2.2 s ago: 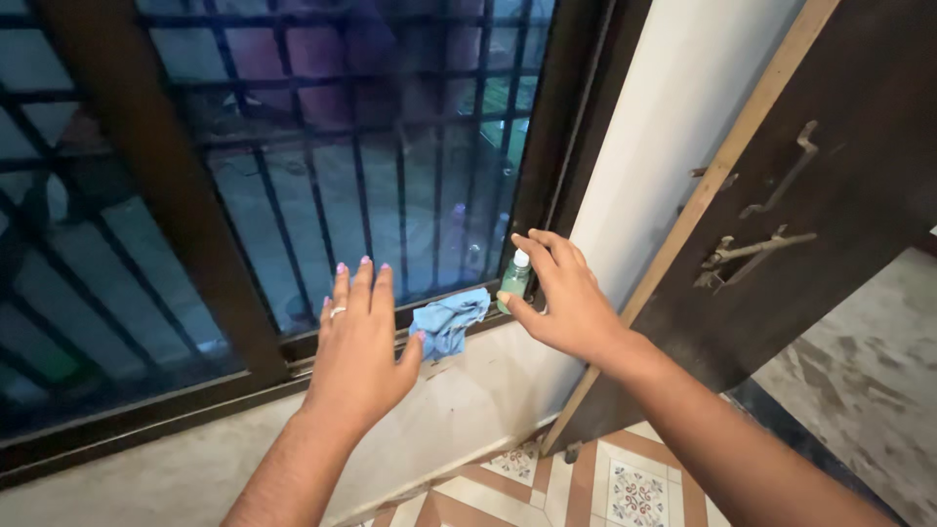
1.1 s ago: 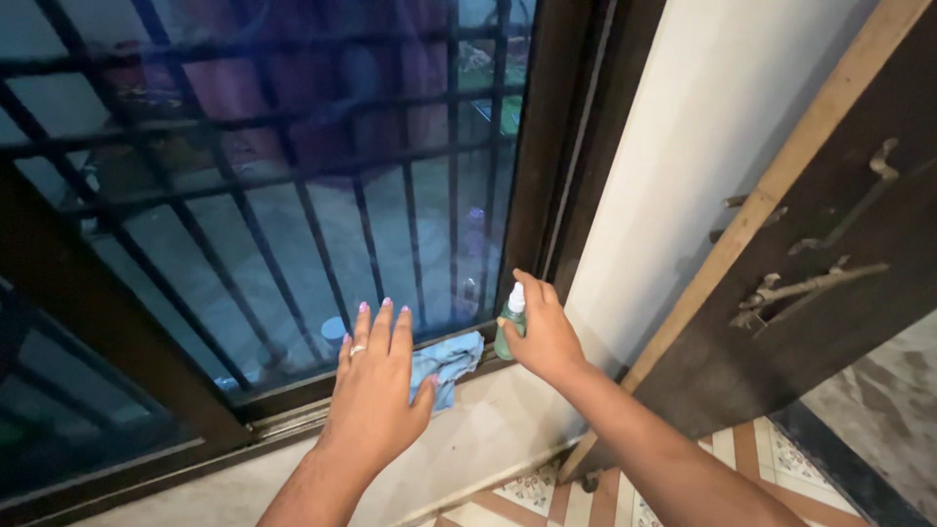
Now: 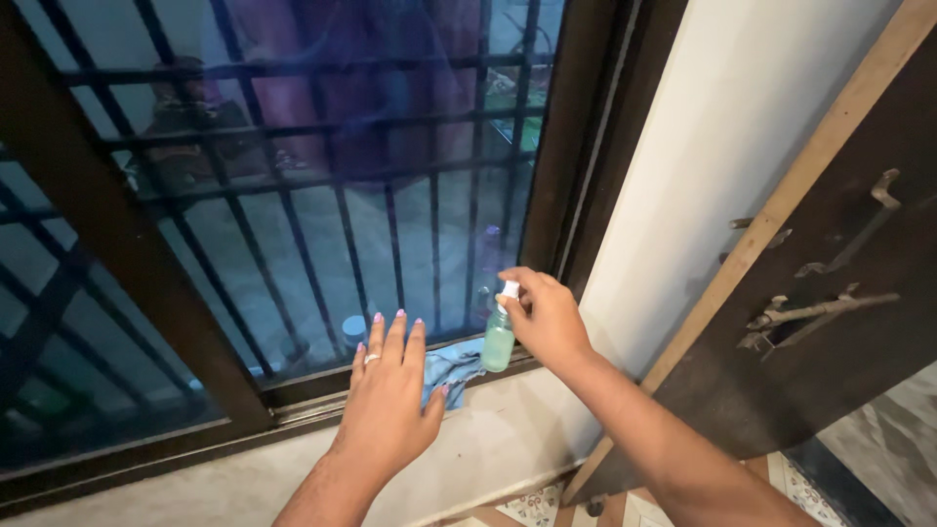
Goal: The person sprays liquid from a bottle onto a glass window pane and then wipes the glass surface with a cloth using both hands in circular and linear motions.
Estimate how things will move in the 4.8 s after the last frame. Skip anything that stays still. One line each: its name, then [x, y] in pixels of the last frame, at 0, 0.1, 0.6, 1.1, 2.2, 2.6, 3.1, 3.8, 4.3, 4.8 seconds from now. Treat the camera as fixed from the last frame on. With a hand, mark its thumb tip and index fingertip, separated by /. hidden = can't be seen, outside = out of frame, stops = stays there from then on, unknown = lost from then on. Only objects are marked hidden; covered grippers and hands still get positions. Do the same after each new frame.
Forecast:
green spray bottle with white nozzle: [501, 329] [493, 325] [446, 322] [449, 308] [487, 258] [490, 236] [503, 238] [507, 244] [475, 206] [431, 181]
left hand: [439, 390]/[417, 320] [439, 392]/[416, 322] [456, 368]/[415, 306] [473, 345]/[449, 311] [509, 320]/[488, 240] [489, 310]/[485, 249] [432, 272]/[433, 220] [421, 266]/[411, 226] [376, 212]/[364, 173] [326, 211]/[281, 65]
right hand: [500, 299]/[503, 276] [492, 294]/[496, 271] [437, 274]/[445, 241] [413, 265]/[412, 210] [451, 239]/[488, 143] [453, 215]/[495, 118] [464, 211]/[489, 121] [473, 223]/[482, 142] [441, 180]/[470, 86] [391, 147]/[404, 62]

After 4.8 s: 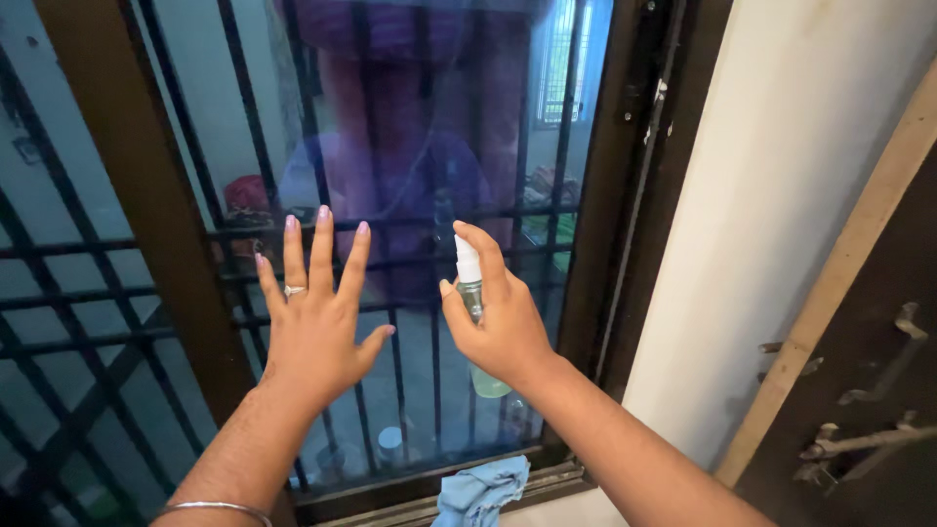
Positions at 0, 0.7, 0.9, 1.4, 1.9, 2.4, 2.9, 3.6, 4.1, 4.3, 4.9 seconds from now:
green spray bottle with white nozzle: [477, 312] [465, 302] [466, 299] [469, 297] [455, 309] [441, 307] [423, 285] [401, 314] [410, 331] [417, 335] [453, 343]
left hand: [386, 333]/[366, 224] [386, 338]/[361, 224] [384, 338]/[361, 226] [383, 340]/[358, 231] [363, 325]/[276, 227] [341, 352]/[275, 247] [319, 336]/[260, 240] [301, 353]/[227, 252] [302, 362]/[232, 261] [307, 369]/[241, 269] [318, 377]/[258, 281]
right hand: [446, 286]/[460, 224] [435, 275]/[451, 211] [439, 269]/[455, 208] [443, 266]/[464, 206] [426, 280]/[442, 226] [416, 273]/[429, 217] [397, 254]/[408, 195] [372, 290]/[378, 230] [385, 306]/[392, 251] [393, 313]/[400, 255] [430, 318]/[439, 265]

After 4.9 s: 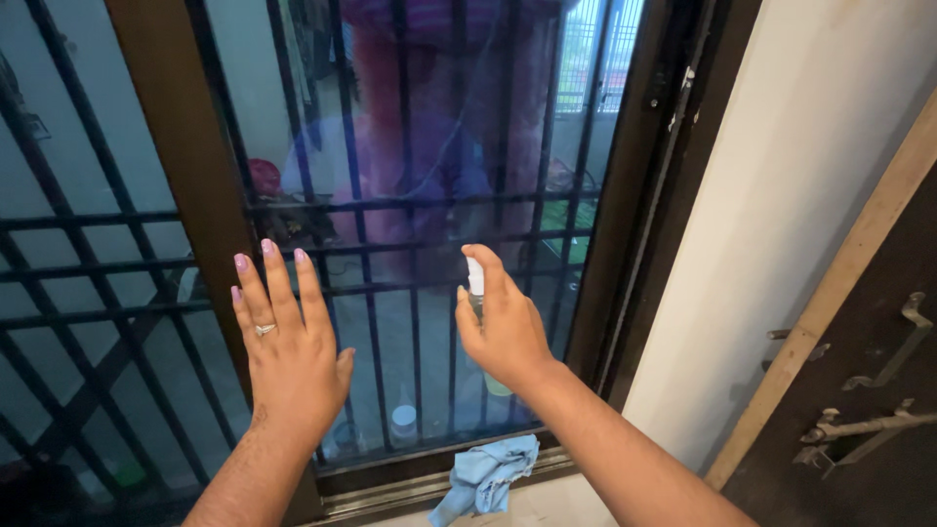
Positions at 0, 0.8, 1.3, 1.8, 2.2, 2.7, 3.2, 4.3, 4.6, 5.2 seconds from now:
green spray bottle with white nozzle: [483, 321] [521, 326] [540, 332] [556, 374] [560, 401] [557, 423] [561, 426] [556, 418] stops
light blue cloth: [485, 474] [485, 474] [485, 474] [485, 474] [485, 474] [485, 474] [485, 474] [485, 474] [474, 475] [438, 395]
left hand: [350, 351]/[297, 256] [364, 359]/[323, 268] [403, 360]/[372, 270] [462, 400]/[453, 325] [496, 423]/[490, 350] [488, 438]/[487, 365] [481, 454]/[480, 382] [487, 468]/[482, 390] [450, 479]/[441, 401] [407, 440]/[393, 382]
right hand: [461, 297]/[471, 245] [502, 301]/[523, 249] [519, 311]/[553, 259] [542, 368]/[559, 335] [547, 397]/[562, 365] [546, 424]/[560, 390] [550, 431]/[565, 390] [522, 450]/[523, 427] [502, 488]/[483, 460] [468, 377]/[466, 362]

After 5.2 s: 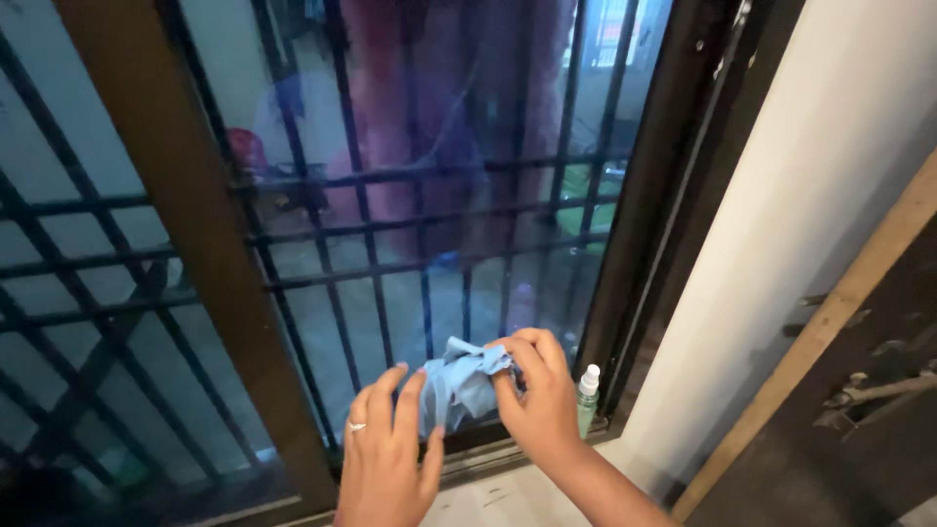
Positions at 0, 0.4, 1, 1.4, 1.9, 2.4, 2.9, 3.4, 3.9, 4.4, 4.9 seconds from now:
light blue cloth: [461, 382] [439, 342] [453, 232] [474, 162] [488, 313] [404, 241] [373, 200] [370, 295] [332, 131] [369, 335] [375, 142]
left hand: [434, 434]/[416, 375] [439, 418]/[439, 353] [460, 288]/[460, 238] [492, 223]/[490, 160] [489, 351]/[487, 313] [426, 294]/[416, 241] [329, 261]/[348, 224] [294, 228]/[308, 187] [305, 253]/[289, 171] [318, 254]/[300, 169] [337, 274]/[320, 201]
right hand: [496, 364]/[493, 348] [465, 345]/[458, 322] [431, 267]/[449, 203] [454, 199]/[480, 126] [470, 344]/[495, 291] [390, 283]/[403, 213] [357, 246]/[354, 167] [360, 310]/[316, 311] [299, 167]/[251, 120] [351, 352]/[317, 348] [363, 165]/[315, 103]

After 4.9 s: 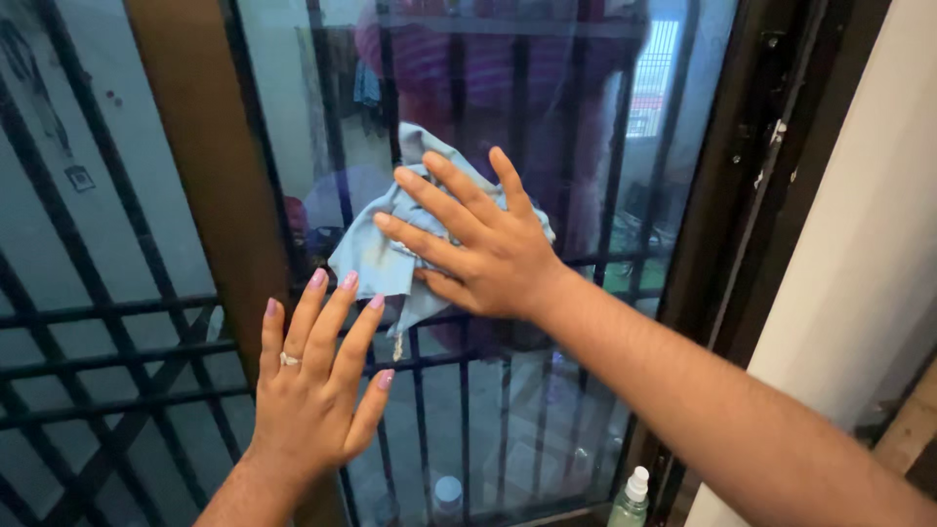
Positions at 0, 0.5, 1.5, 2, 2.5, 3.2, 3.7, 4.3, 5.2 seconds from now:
light blue cloth: [425, 237] [477, 428] [587, 291] [536, 347] [401, 272] [430, 463] [437, 305] [430, 479] [453, 395]
left hand: [386, 371]/[377, 302] [399, 361]/[392, 301] [487, 387]/[493, 327] [481, 393]/[483, 330] [381, 404]/[359, 332] [393, 500]/[372, 426] [390, 475]/[360, 404] [395, 499]/[368, 430] [423, 484]/[399, 425]
right hand: [417, 266]/[380, 216] [480, 425]/[441, 427] [577, 307]/[592, 259] [537, 364]/[514, 336] [400, 296]/[367, 256] [418, 491]/[388, 482] [439, 327]/[400, 295] [422, 505]/[396, 498] [455, 408]/[424, 390]

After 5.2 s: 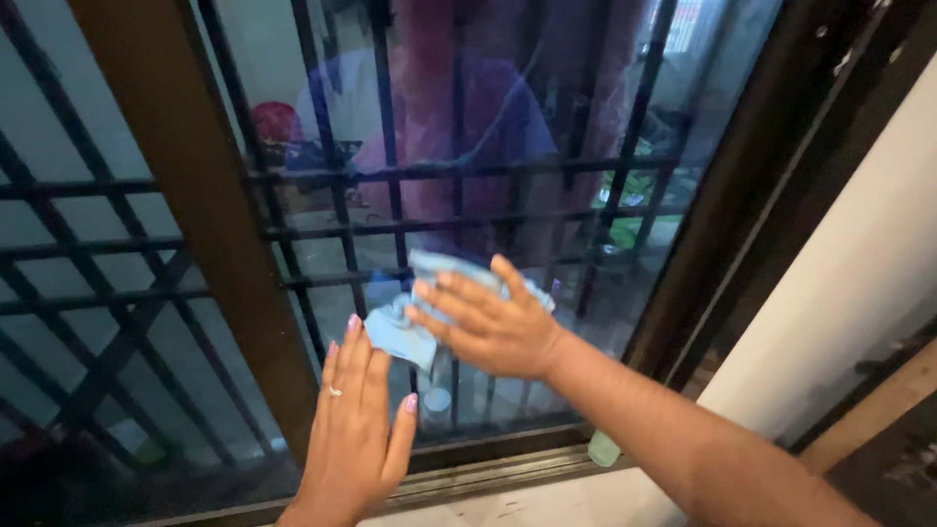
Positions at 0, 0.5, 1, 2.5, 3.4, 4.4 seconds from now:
light blue cloth: [447, 312] [474, 398] [533, 287] [515, 373] [534, 402] [546, 389]
left hand: [411, 399]/[386, 340] [446, 448]/[450, 388] [472, 390]/[472, 339] [509, 415]/[498, 373] [523, 445]/[535, 399] [550, 429]/[569, 385]
right hand: [448, 325]/[414, 304] [488, 415]/[469, 410] [552, 301]/[523, 270] [533, 420]/[532, 381] [552, 451]/[553, 416] [543, 439]/[566, 397]

